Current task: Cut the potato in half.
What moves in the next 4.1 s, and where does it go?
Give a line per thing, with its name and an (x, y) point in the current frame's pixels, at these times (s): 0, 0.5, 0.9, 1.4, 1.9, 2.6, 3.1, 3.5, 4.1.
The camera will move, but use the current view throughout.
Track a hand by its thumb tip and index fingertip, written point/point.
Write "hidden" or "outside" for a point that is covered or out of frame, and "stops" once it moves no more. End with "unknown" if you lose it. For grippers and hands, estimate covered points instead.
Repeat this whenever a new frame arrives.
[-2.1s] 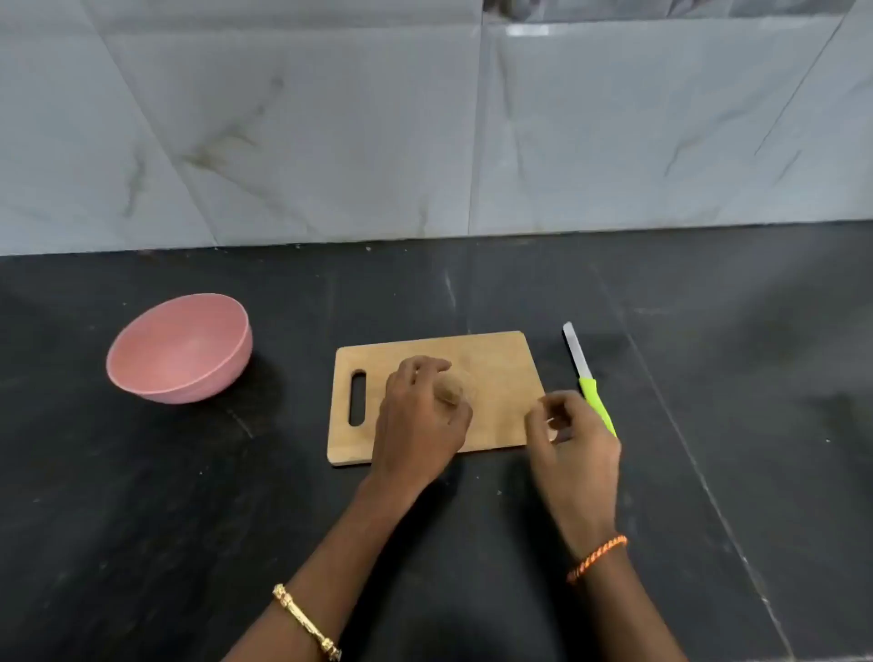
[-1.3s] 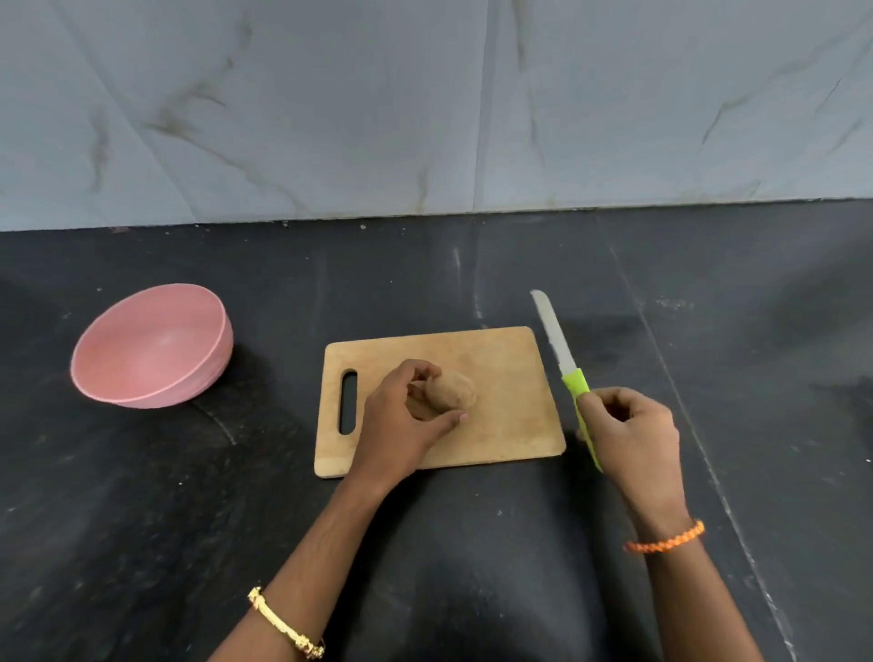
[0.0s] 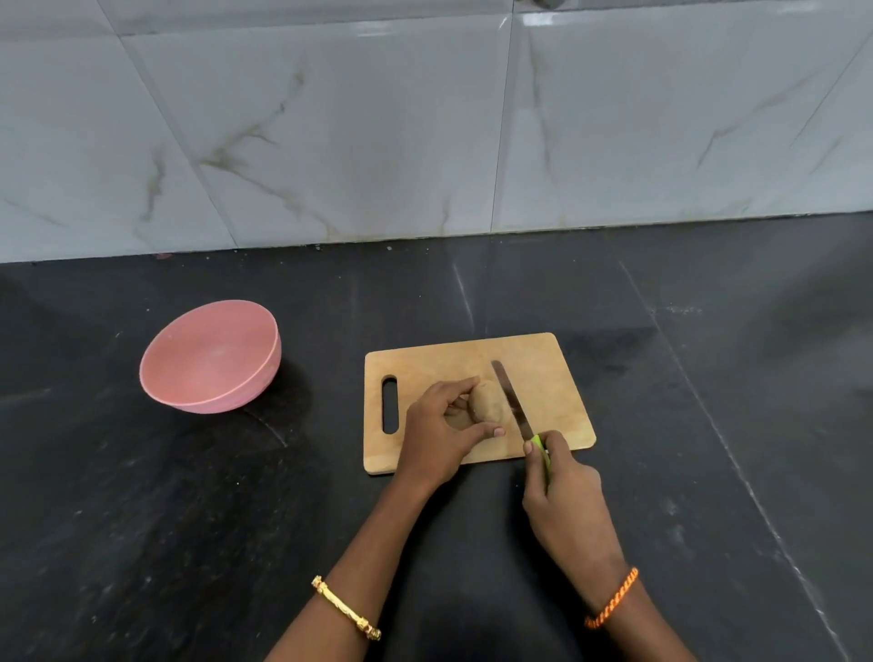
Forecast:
green-handled knife: (528, 430) (513, 420) (502, 418) (496, 421) (498, 415) (505, 425) (513, 444) (553, 450) (520, 371)
left hand: (505, 428)/(479, 375) (502, 417)/(474, 365) (501, 418)/(474, 365) (493, 420)/(479, 367) (485, 409)/(478, 371) (496, 398)/(480, 365) (510, 423)/(495, 378) (497, 413)/(483, 372) (484, 427)/(478, 380)
right hand: (524, 442)/(524, 453) (508, 428)/(510, 446) (497, 431)/(502, 449) (491, 436)/(497, 454) (498, 434)/(502, 450) (513, 452)/(511, 450) (514, 455)/(522, 474) (550, 458)/(558, 495) (497, 433)/(503, 378)

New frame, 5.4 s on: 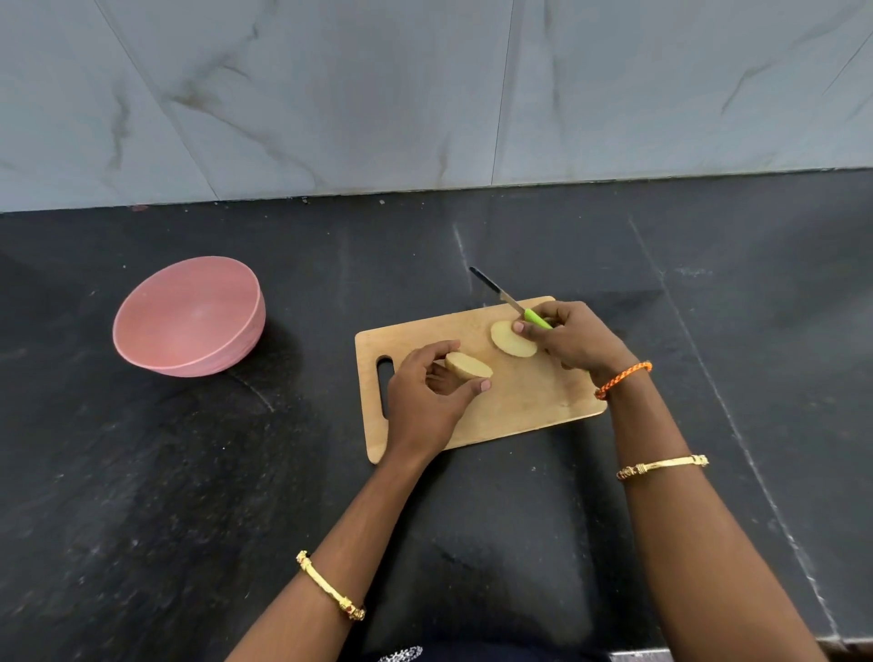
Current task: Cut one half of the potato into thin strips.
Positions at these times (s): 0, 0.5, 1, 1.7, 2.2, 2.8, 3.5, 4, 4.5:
green-handled knife: (521, 308) (561, 317) (523, 347) (514, 402) (511, 393) (507, 394) (514, 426) (511, 391) (509, 413)
potato / brown-skinned potato half: (468, 367) (466, 376) (469, 367) (479, 393) stops
left hand: (491, 379)/(461, 340) (492, 388)/(465, 347) (473, 382)/(476, 342) (492, 400)/(481, 373) (490, 401)/(478, 374) (491, 398)/(477, 372) (492, 400)/(479, 374) (489, 407)/(477, 375) (486, 400)/(475, 373)
right hand: (511, 320)/(513, 320) (557, 320)/(545, 343) (525, 352)/(512, 374) (523, 403)/(524, 439) (516, 396)/(515, 428) (507, 402)/(510, 431) (512, 432)/(517, 457) (512, 399)/(515, 431) (509, 419)/(514, 447)

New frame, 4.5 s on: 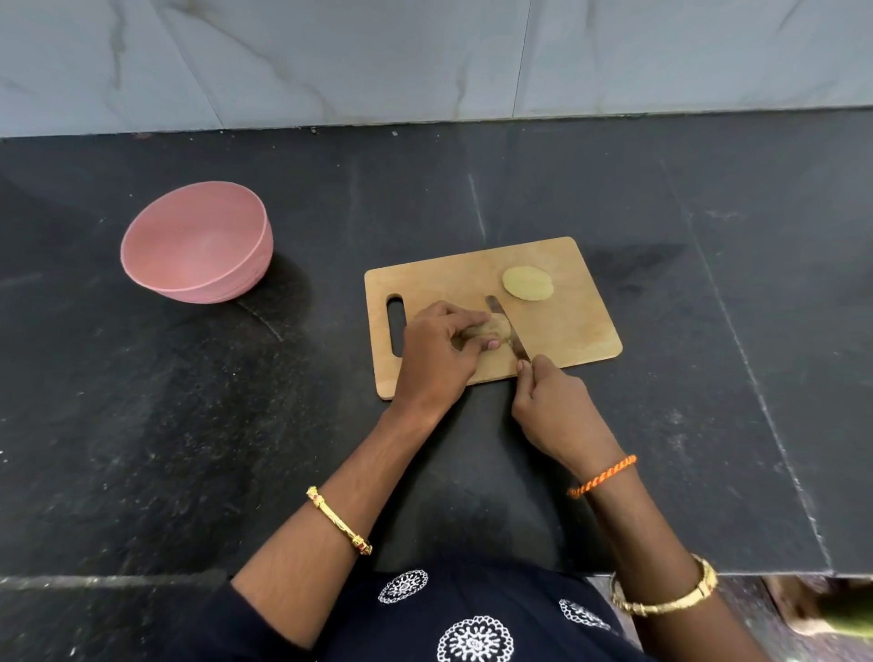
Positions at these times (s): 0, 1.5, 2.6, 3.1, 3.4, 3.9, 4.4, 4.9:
green-handled knife: (518, 349) (513, 329) (504, 333) (503, 323) (509, 311) (495, 312) (526, 351) (493, 317)
potato / brown-skinned potato half: (490, 330) (490, 331) (480, 318) stops
left hand: (496, 336)/(486, 309) (491, 338)/(489, 311) (478, 323)/(475, 303) stops
right hand: (517, 355)/(522, 384) (511, 336)/(518, 363) (503, 342)/(513, 362) (504, 327)/(510, 358) (511, 317)/(512, 346) (496, 318)/(500, 343) (525, 358)/(530, 391) (494, 324)/(500, 348)

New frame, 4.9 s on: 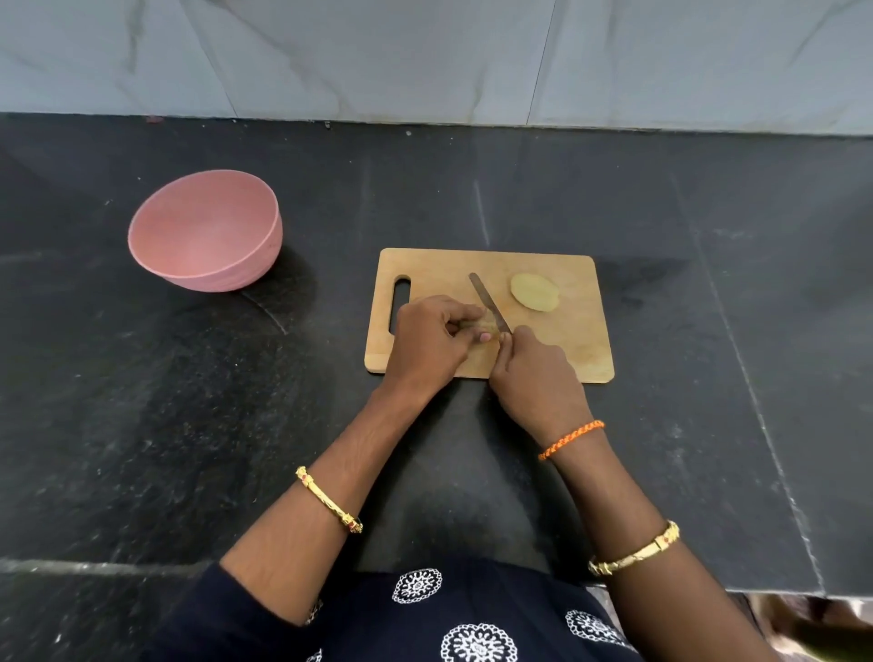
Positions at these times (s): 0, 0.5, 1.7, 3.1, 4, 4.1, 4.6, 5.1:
green-handled knife: (501, 322) (519, 366) (503, 346) (516, 378) (508, 343) stops
potato / brown-skinned potato half: (484, 325) (488, 330) (490, 331) (499, 339) stops
left hand: (487, 329)/(481, 305) (494, 334)/(484, 314) (484, 334)/(482, 313) (498, 346)/(487, 328) (493, 348)/(485, 331) stops
right hand: (501, 329)/(505, 353) (517, 376)/(528, 399) (503, 360)/(513, 377) (517, 390)/(527, 411) (510, 355)/(517, 381) (507, 356)/(515, 380) (508, 353)/(516, 377) (501, 361)/(506, 381)

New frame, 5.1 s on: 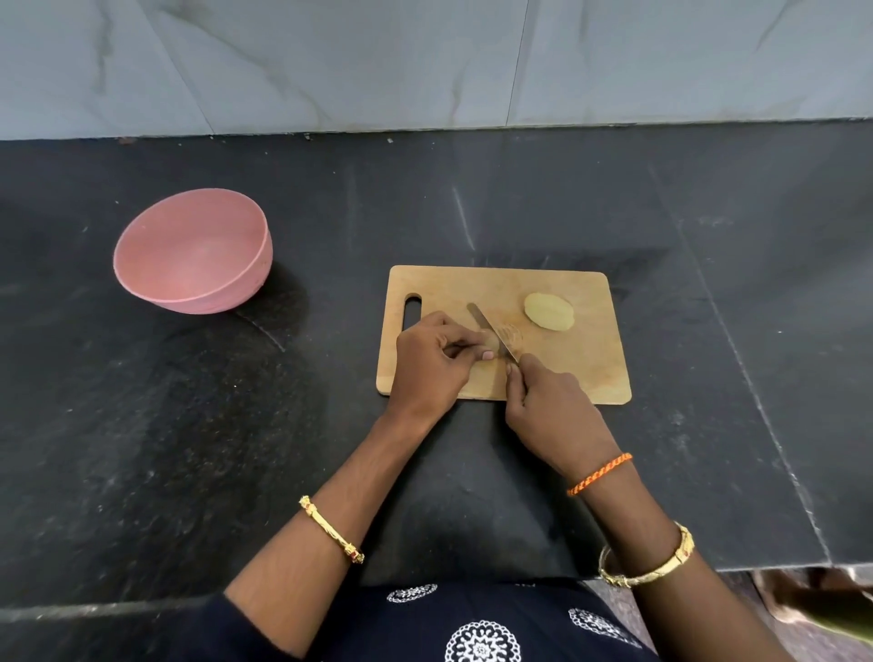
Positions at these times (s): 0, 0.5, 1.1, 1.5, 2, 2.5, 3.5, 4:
green-handled knife: (506, 349) (526, 399) (509, 343) (508, 344) (511, 356) (548, 395) (506, 349) (510, 362)
right hand: (503, 362)/(509, 382) (526, 411)/(536, 433) (510, 354)/(517, 377) (508, 357)/(517, 373) (510, 371)/(524, 385) (552, 406)/(569, 440) (507, 360)/(521, 379) (512, 372)/(522, 386)

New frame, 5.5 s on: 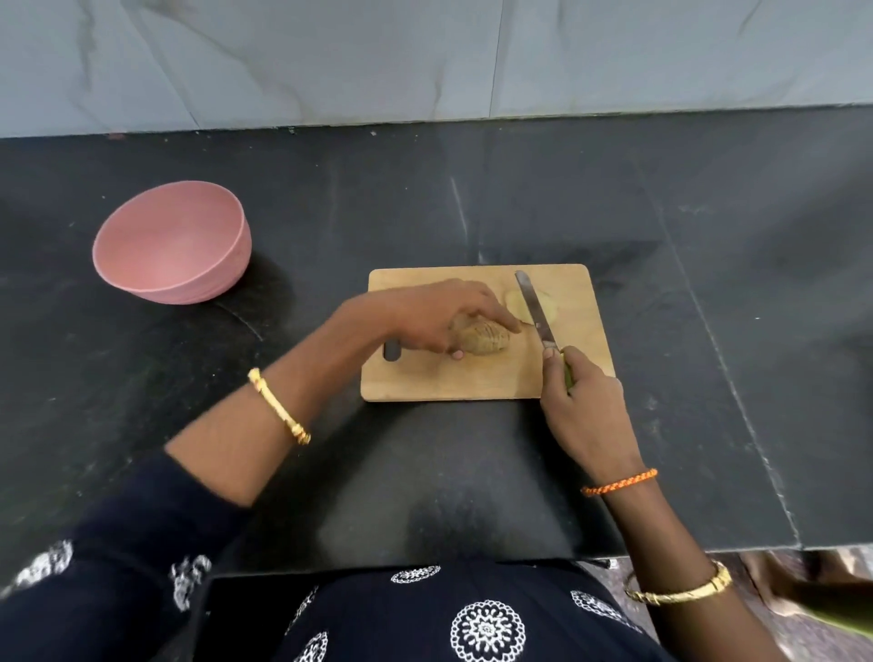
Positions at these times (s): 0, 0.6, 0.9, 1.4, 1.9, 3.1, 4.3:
green-handled knife: (547, 337) (531, 343) (524, 338) (488, 340) (477, 331) (477, 344) (471, 324)
potato / brown-skinned potato half: (482, 336) (476, 333) (458, 332) (449, 331) stops
left hand: (464, 357)/(522, 325) (469, 348)/(511, 317) (472, 359)/(472, 299) (471, 351)/(455, 299) (467, 347)/(452, 300) (462, 336)/(451, 305) (465, 343)/(444, 309)
right hand: (546, 347)/(551, 384) (532, 351)/(536, 384) (524, 345)/(530, 380) (490, 340)/(492, 376) (476, 335)/(478, 364) (474, 349)/(488, 372) (471, 328)/(478, 358)

